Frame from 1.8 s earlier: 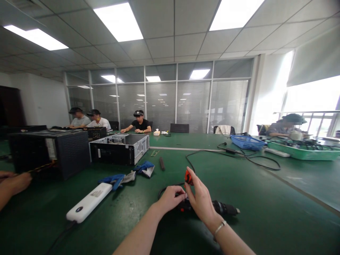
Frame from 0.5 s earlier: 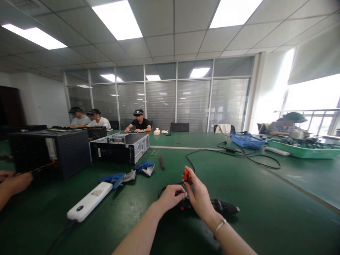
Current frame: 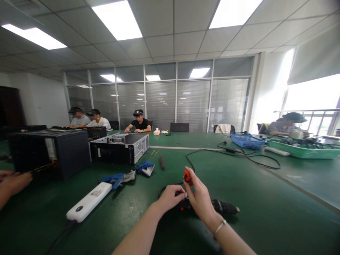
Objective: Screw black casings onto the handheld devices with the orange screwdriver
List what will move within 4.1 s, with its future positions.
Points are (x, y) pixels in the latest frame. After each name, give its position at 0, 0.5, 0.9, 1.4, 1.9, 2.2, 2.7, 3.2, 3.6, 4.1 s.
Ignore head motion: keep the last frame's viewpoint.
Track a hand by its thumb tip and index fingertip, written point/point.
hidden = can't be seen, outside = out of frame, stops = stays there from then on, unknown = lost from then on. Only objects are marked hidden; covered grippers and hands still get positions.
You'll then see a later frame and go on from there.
left hand: (186, 195)/(187, 198) (186, 196)/(187, 198) (186, 195)/(187, 198) (186, 195)/(187, 198) (186, 196)/(187, 198) (186, 196)/(187, 198) (185, 200)/(185, 194) (185, 214)/(185, 197) (191, 215)/(189, 203) (189, 213)/(187, 204)
right hand: (188, 184)/(187, 168) (187, 184)/(187, 169) (188, 183)/(188, 167) (189, 183)/(188, 167) (189, 183)/(188, 167) (187, 184)/(188, 168) (189, 183)/(188, 167) (191, 183)/(189, 168) (189, 187)/(191, 171) (183, 189)/(182, 175)

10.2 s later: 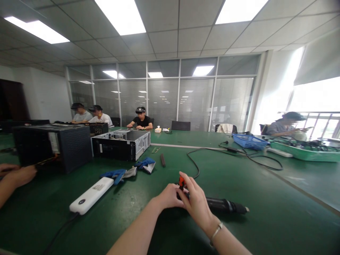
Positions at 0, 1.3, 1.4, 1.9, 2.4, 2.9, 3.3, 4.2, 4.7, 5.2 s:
orange-handled screwdriver: (182, 184) (182, 182) (183, 183) (183, 184) (182, 183) (189, 180) (186, 226) (198, 216) stops
black corded handheld device: (212, 203) (213, 204) (212, 203) (213, 203) (213, 204) (217, 204) (209, 203) (208, 200) (234, 187) (292, 193)
black plastic casing: hidden hidden hidden hidden hidden hidden (206, 200) (206, 197) (233, 185) (291, 191)
left hand: (187, 206)/(188, 201) (188, 207)/(186, 202) (188, 207)/(188, 201) (188, 207)/(189, 200) (187, 206)/(188, 200) (190, 210)/(188, 201) (189, 211)/(191, 196) (190, 209)/(192, 194) (194, 215)/(192, 197) (195, 222)/(193, 211)
right hand: (183, 189)/(180, 173) (184, 187)/(181, 172) (184, 188)/(181, 172) (184, 188)/(181, 174) (183, 189)/(181, 173) (189, 188)/(196, 170) (191, 231)/(178, 219) (221, 212)/(215, 200) (243, 194)/(244, 189) (298, 200)/(308, 211)

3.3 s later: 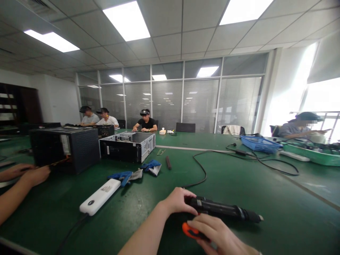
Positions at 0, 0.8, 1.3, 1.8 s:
orange-handled screwdriver: (195, 232) (208, 222) (208, 222) (209, 225)
black corded handheld device: (219, 208) (218, 205) (245, 192) (312, 201)
black plastic casing: (215, 205) (215, 202) (244, 190) (310, 199)
left hand: (198, 216)/(199, 200) (199, 214)/(200, 198) (204, 221)/(201, 202) (205, 228)/(201, 216)
right hand: (201, 238)/(188, 224) (232, 219)/(225, 205) (256, 200)/(256, 195) (319, 209)/(333, 222)

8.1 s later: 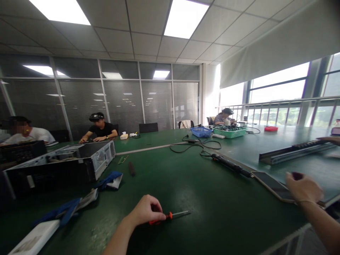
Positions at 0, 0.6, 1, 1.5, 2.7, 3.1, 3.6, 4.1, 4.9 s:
black corded handheld device: (232, 165) (226, 162) (223, 164) (197, 167) (223, 163) (225, 161) (229, 167) stops
black plastic casing: (231, 164) (225, 161) (222, 163) (197, 165) (221, 160) (223, 157) (208, 165) (207, 167) (170, 180)
left hand: (166, 219)/(162, 216) (166, 218)/(162, 215) (166, 217)/(162, 215) (166, 218)/(162, 215) (166, 218)/(162, 215) (166, 217)/(162, 215) (166, 217)/(162, 215) (166, 218)/(163, 215) (149, 190)/(147, 183)

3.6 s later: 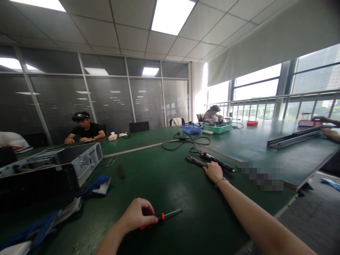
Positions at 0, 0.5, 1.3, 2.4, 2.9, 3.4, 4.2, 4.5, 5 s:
black corded handheld device: (218, 162) (218, 162) (218, 162) (213, 160) (215, 161) (211, 161) (183, 166) (169, 174) (159, 187)
black plastic casing: (199, 162) (198, 164) (162, 180) (160, 198) (159, 200) stops
left hand: (158, 221)/(154, 218) (158, 222)/(155, 218) (140, 193)/(138, 185) (149, 210)/(150, 199) (150, 213)/(150, 201) (150, 214)/(150, 201) (150, 215)/(151, 201) stops
right hand: (205, 167)/(206, 163) (205, 169)/(210, 164) (174, 182)/(171, 176) (212, 164)/(216, 160) (218, 166)/(219, 163) (216, 164)/(217, 158) (193, 169)/(190, 159) (182, 176)/(177, 164) (172, 185)/(165, 172)

